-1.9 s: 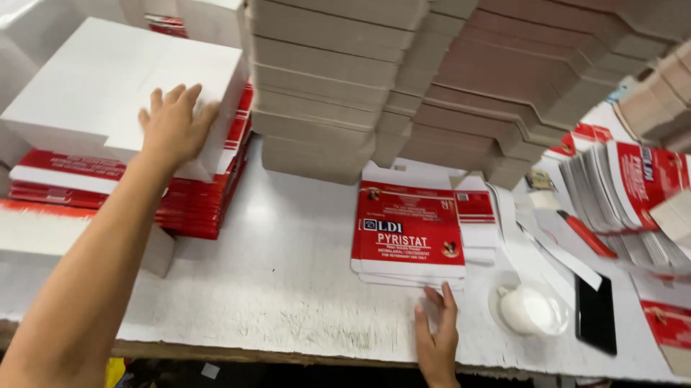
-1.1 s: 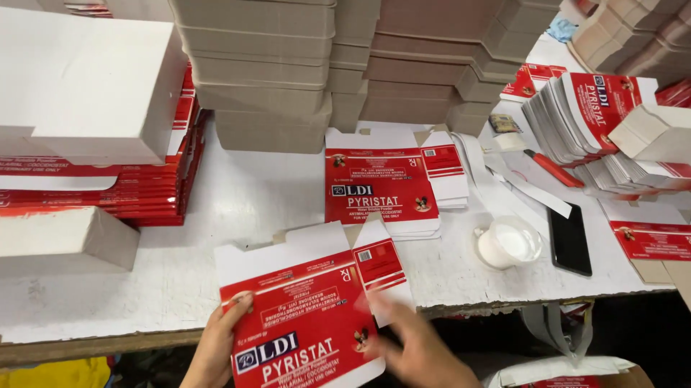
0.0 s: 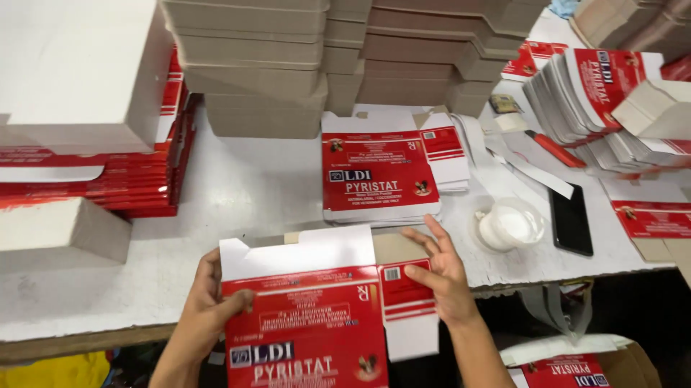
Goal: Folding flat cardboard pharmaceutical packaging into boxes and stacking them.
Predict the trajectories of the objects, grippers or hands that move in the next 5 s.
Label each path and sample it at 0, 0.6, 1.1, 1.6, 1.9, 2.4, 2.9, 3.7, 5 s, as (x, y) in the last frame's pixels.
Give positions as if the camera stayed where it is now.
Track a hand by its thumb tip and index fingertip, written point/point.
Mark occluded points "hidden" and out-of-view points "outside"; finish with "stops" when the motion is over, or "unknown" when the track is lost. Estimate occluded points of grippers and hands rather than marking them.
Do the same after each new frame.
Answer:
red and white Pyristat carton: (315, 321) (326, 310) (322, 307) (324, 313) (324, 313) (317, 319) (318, 318) (317, 325) (316, 323)
left hand: (252, 291)/(236, 250) (297, 300)/(264, 258) (298, 297)/(267, 257) (294, 301)/(258, 262) (295, 300)/(259, 263) (293, 296)/(251, 261) (257, 282)/(258, 260) (258, 266)/(257, 261) (310, 292)/(269, 243)
right hand: (408, 268)/(422, 217) (489, 234)/(513, 211) (497, 239)/(516, 216) (425, 257)/(412, 241) (428, 253)/(410, 241) (287, 265)/(268, 251) (377, 252)/(406, 208) (357, 245)/(353, 213) (401, 254)/(415, 221)

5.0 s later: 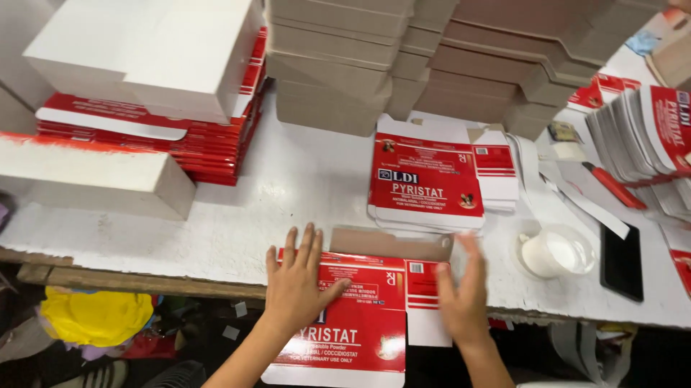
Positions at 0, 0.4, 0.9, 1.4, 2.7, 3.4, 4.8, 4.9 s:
red and white Pyristat carton: (348, 313) (362, 314) (338, 304) (342, 299) (428, 313) (428, 313) hidden hidden
red and white Pyristat carton: (430, 175) (430, 175) (430, 175) (437, 167) (332, 308) (343, 291) stops
left hand: (348, 281)/(318, 228) (351, 280)/(319, 223) (345, 271)/(322, 212) (352, 273)/(358, 260) (278, 241)/(283, 241) (327, 271)/(298, 229) (326, 273)/(286, 232) (326, 273)/(286, 233)
right hand: (443, 263)/(463, 233) (467, 257)/(472, 227) (424, 256)/(441, 225) (466, 192)/(464, 169) (452, 252)/(435, 248) (441, 252)/(439, 239) (338, 234)/(334, 199) (339, 234)/(335, 199)

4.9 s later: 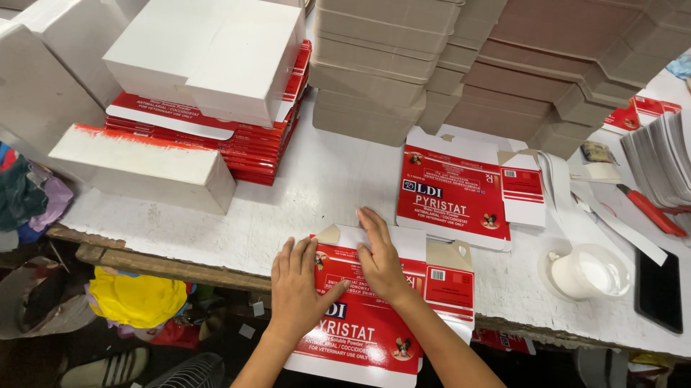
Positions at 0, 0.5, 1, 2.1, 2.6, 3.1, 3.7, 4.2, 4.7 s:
right hand: (362, 245)/(359, 211) (361, 246)/(359, 210) (361, 246)/(358, 211) (682, 234)/(685, 188) (445, 303)/(471, 232) (487, 285)/(481, 233) (391, 343)/(385, 288) (471, 294)/(493, 247) (481, 226)/(535, 168)

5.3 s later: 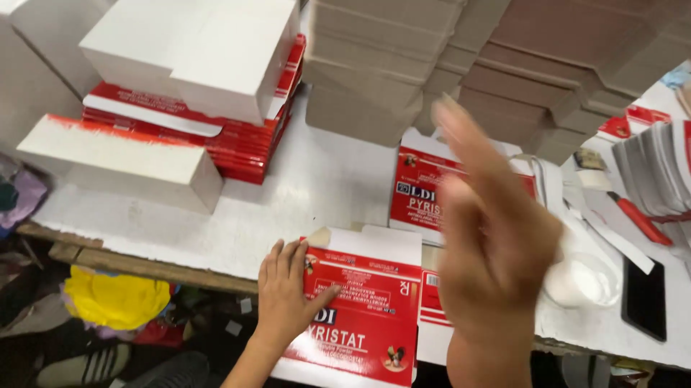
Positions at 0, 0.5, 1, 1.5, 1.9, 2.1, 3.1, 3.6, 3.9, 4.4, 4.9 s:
red and white Pyristat carton: (358, 308) (360, 308) (356, 304) (365, 310) (376, 318) (356, 317) (373, 313) (357, 298) (362, 311) (359, 297) (288, 323)
red and white Pyristat carton: (430, 190) (430, 190) (430, 190) (430, 190) (430, 190) (430, 190) (430, 190) (430, 190) (430, 190) (462, 183) (376, 277)
left hand: (337, 287)/(301, 244) (338, 283)/(305, 237) (333, 285)/(297, 240) (304, 257)/(316, 232) (328, 247)/(329, 243) (312, 249)/(310, 244) (363, 277)/(326, 214) (356, 247)/(332, 217) (383, 288)/(375, 246) (373, 279)/(378, 260) (325, 234)/(342, 252)
right hand: (460, 184)/(473, 122) (345, 242)/(326, 227) (510, 253)/(579, 214) (449, 258)/(505, 225) (447, 261)/(472, 228) (417, 253)/(423, 226) (478, 265)/(481, 237) (447, 248)/(457, 220) (451, 261)/(461, 236) (463, 239)/(465, 192) (428, 356)/(422, 335)

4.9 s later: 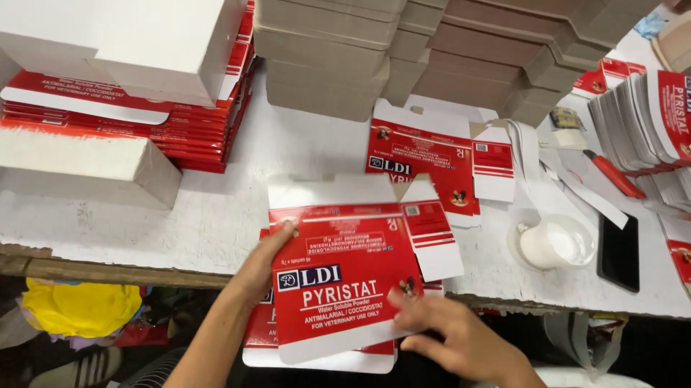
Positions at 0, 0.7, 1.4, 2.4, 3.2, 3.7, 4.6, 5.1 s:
red and white Pyristat carton: (348, 269) (326, 291) (315, 296) (343, 289) (350, 297) (346, 299) (337, 311) (338, 304)
left hand: (293, 226)/(314, 242) (252, 246)/(274, 240) (239, 231)/(256, 226) (331, 279)/(284, 213) (328, 281)/(294, 228) (325, 280)/(287, 228) (326, 290)/(286, 242) (323, 282)/(279, 232)
right hand: (407, 345)/(399, 325) (448, 250)/(483, 204) (432, 255)/(453, 208) (428, 260)/(472, 224) (532, 252)/(561, 231) (561, 251)/(584, 231) (373, 245)/(338, 162) (444, 270)/(488, 234)

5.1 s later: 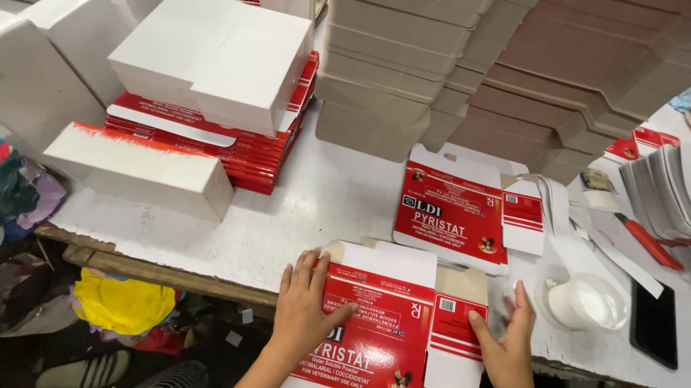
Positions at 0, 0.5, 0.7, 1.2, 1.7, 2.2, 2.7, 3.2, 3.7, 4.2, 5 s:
red and white Pyristat carton: (371, 328) (370, 324) (370, 323) (376, 323) (375, 323) (389, 322) (366, 326) (366, 326) (385, 344) (368, 326) (296, 333)
red and white Pyristat carton: (456, 211) (456, 211) (456, 211) (456, 211) (456, 211) (456, 211) (456, 211) (456, 211) (456, 211) (456, 211) (381, 311)
left hand: (357, 306)/(323, 253) (363, 308)/(331, 255) (363, 307)/(332, 254) (366, 305)/(336, 252) (364, 303)/(328, 248) (339, 255)/(346, 231) (336, 254)/(332, 254) (367, 288)/(337, 233) (378, 296)/(346, 234) (376, 291)/(349, 238) (334, 252)/(347, 264)
right hand: (474, 312)/(519, 282) (488, 302)/(507, 270) (471, 302)/(488, 272) (466, 298)/(474, 270) (365, 270)/(353, 252) (483, 271)/(526, 238) (433, 260)/(440, 232) (413, 316)/(408, 281) (494, 289)/(496, 259) (462, 266)/(485, 232) (493, 306)/(507, 270)

